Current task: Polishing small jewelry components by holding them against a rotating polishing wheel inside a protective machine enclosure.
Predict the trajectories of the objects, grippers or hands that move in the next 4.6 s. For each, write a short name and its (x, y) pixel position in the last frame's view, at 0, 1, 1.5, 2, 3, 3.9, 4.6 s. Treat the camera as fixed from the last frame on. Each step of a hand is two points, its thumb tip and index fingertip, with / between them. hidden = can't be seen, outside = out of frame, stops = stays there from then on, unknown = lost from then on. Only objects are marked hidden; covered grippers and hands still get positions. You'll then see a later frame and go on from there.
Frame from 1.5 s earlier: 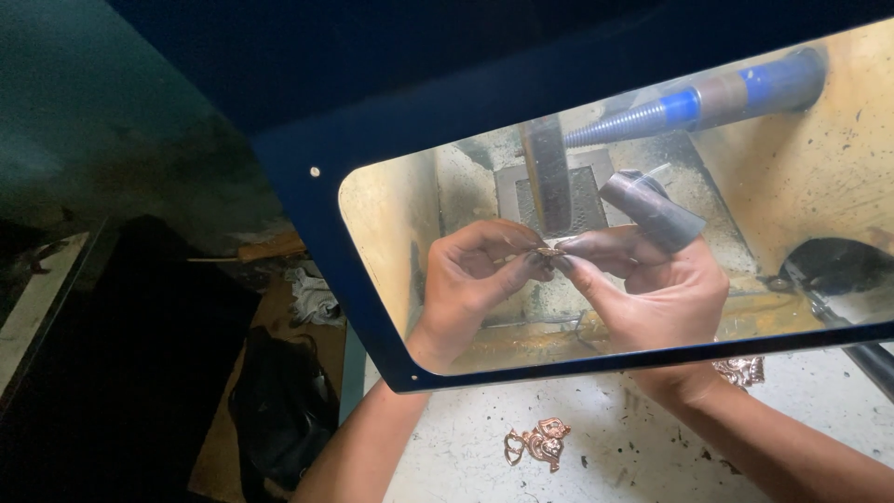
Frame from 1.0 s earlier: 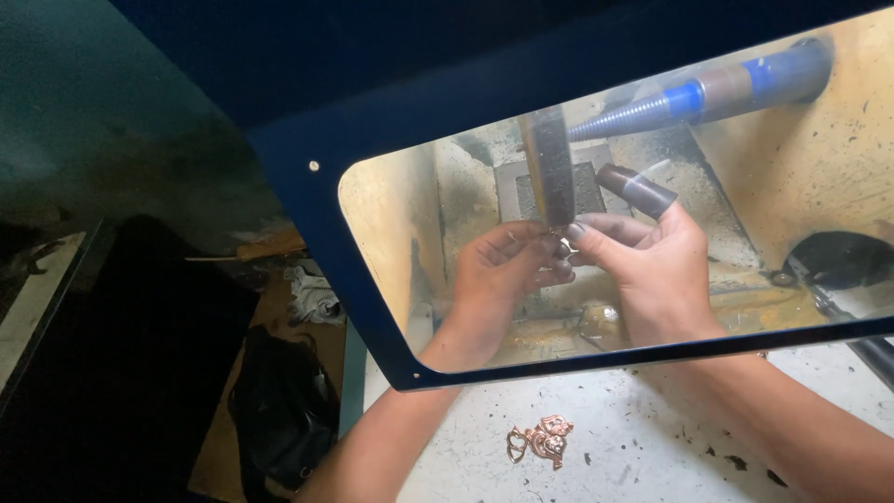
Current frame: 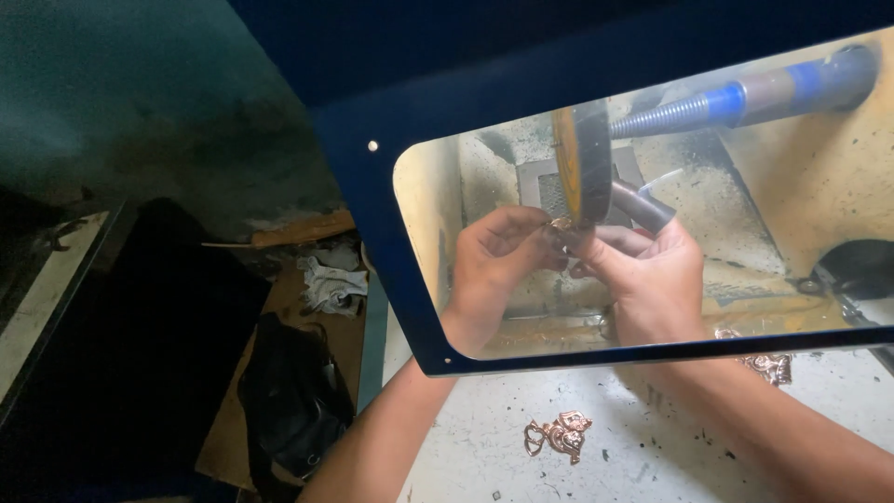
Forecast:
small gold jewelry piece: (562, 224) (584, 248) (570, 232) (564, 227) (579, 237) (579, 241) (572, 245)
left hand: (554, 234)/(558, 224) (562, 238)/(576, 237) (563, 231)/(567, 213) (559, 230)/(556, 210) (575, 232)/(575, 226) (568, 245)/(555, 230) (566, 249)/(559, 232)
right hand: (567, 235)/(607, 187) (564, 256)/(550, 271) (574, 235)/(563, 251) (565, 225)/(558, 248) (575, 232)/(572, 264) (576, 250)/(563, 273) (563, 256)/(556, 273)

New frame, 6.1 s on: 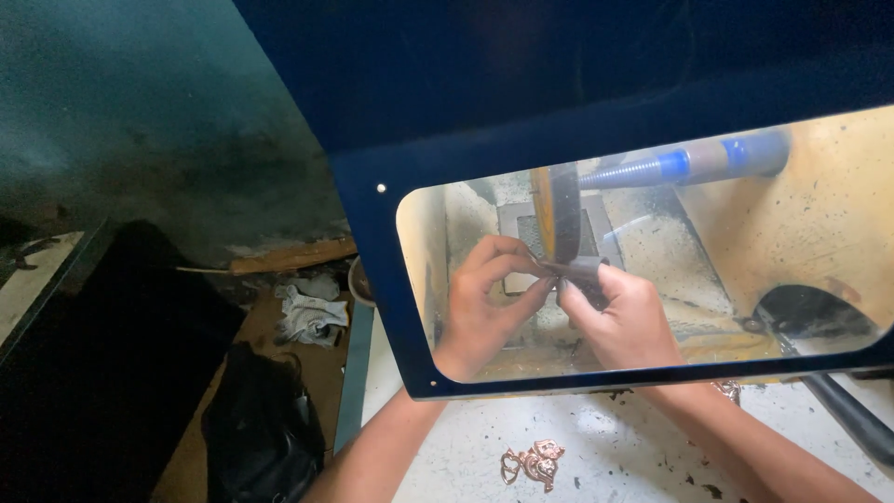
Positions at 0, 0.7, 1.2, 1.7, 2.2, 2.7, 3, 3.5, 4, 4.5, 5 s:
small gold jewelry piece: (556, 277) (548, 265) (545, 263) (548, 276) (552, 277) (540, 262) (538, 258) (542, 261) (549, 268) (551, 279) (552, 278)
left hand: (551, 279)/(547, 269) (546, 277)/(537, 255) (545, 274)/(534, 253) (544, 288)/(533, 266) (547, 292)/(535, 268) (549, 267)/(540, 257) (542, 262)/(536, 253) (549, 269)/(538, 261) (543, 275)/(533, 264) (545, 286)/(536, 271) (550, 287)/(542, 265)
right hand: (557, 281)/(551, 286) (553, 276)/(551, 303) (548, 265)/(551, 290) (543, 284)/(548, 320) (553, 286)/(548, 309) (553, 263)/(559, 289) (545, 258)/(554, 285) (547, 263)/(556, 294) (540, 277)/(553, 315) (549, 285)/(554, 326) (551, 286)/(552, 320)

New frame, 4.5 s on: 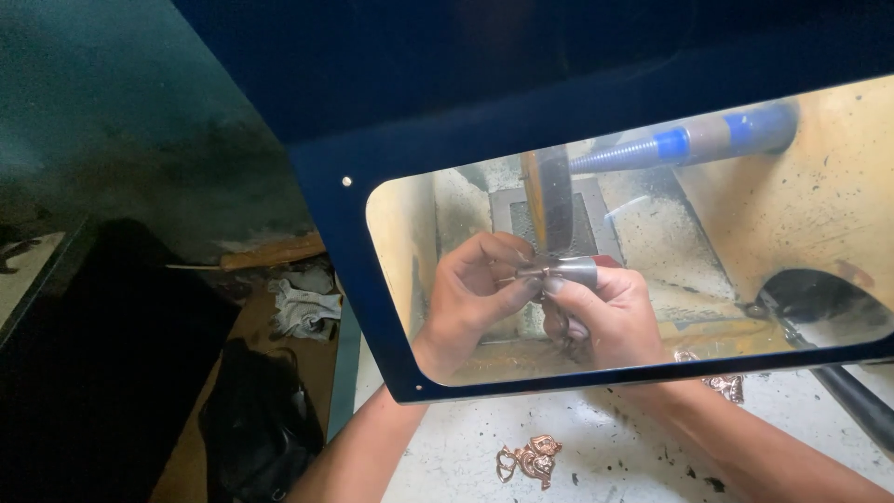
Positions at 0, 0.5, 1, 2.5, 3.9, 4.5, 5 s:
small gold jewelry piece: (542, 272) (543, 271) (538, 256) (543, 253) (505, 249) stops
left hand: (536, 280)/(526, 263) (541, 281)/(532, 258) (541, 264)/(531, 245) (536, 257)/(503, 238) (492, 252)/(491, 238) stops
right hand: (541, 278)/(547, 321) (543, 279)/(544, 315) (541, 261)/(539, 281) (549, 264)/(575, 215) (613, 258)/(623, 247) (558, 252)/(563, 259) (556, 252)/(560, 235)

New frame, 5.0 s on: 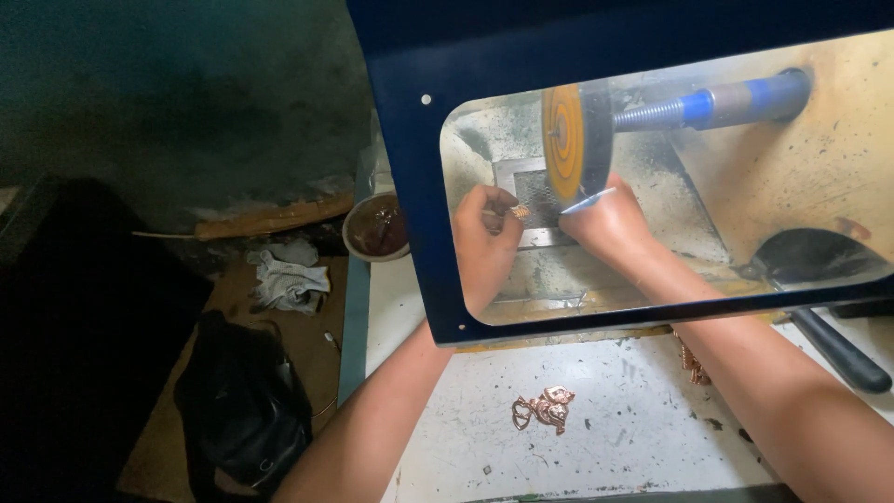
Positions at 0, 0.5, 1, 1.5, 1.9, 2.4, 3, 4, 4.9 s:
small gold jewelry piece: (518, 212) (523, 211) (527, 210) (525, 212) (526, 214) (530, 211) (565, 217) stops
small dark polishing compound lump: hidden (566, 240) (567, 214) (572, 211) (569, 216) (567, 221) hidden hidden hidden
left hand: (511, 214)/(514, 201) (510, 214)/(515, 202) (513, 215)/(519, 204) (513, 215)/(516, 205) (515, 217)/(519, 207) (515, 217)/(520, 208) (545, 229)/(558, 217) (545, 233)/(561, 218) (549, 227)/(565, 215)
right hand: (564, 220)/(568, 204) (547, 239)/(569, 205) (555, 208)/(581, 189) (561, 194)/(578, 194) (562, 205)/(586, 187) (566, 215)/(590, 185) (557, 224)/(595, 185) (561, 225)/(602, 183) (564, 230)/(600, 179)

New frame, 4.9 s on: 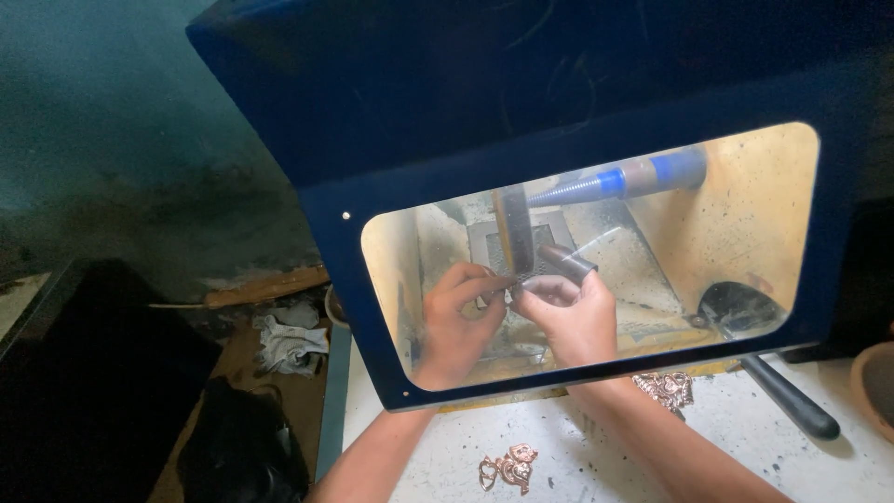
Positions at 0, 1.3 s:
small gold jewelry piece: (514, 284) (497, 274)
right hand: (505, 296)/(540, 246) (513, 279)/(531, 246)

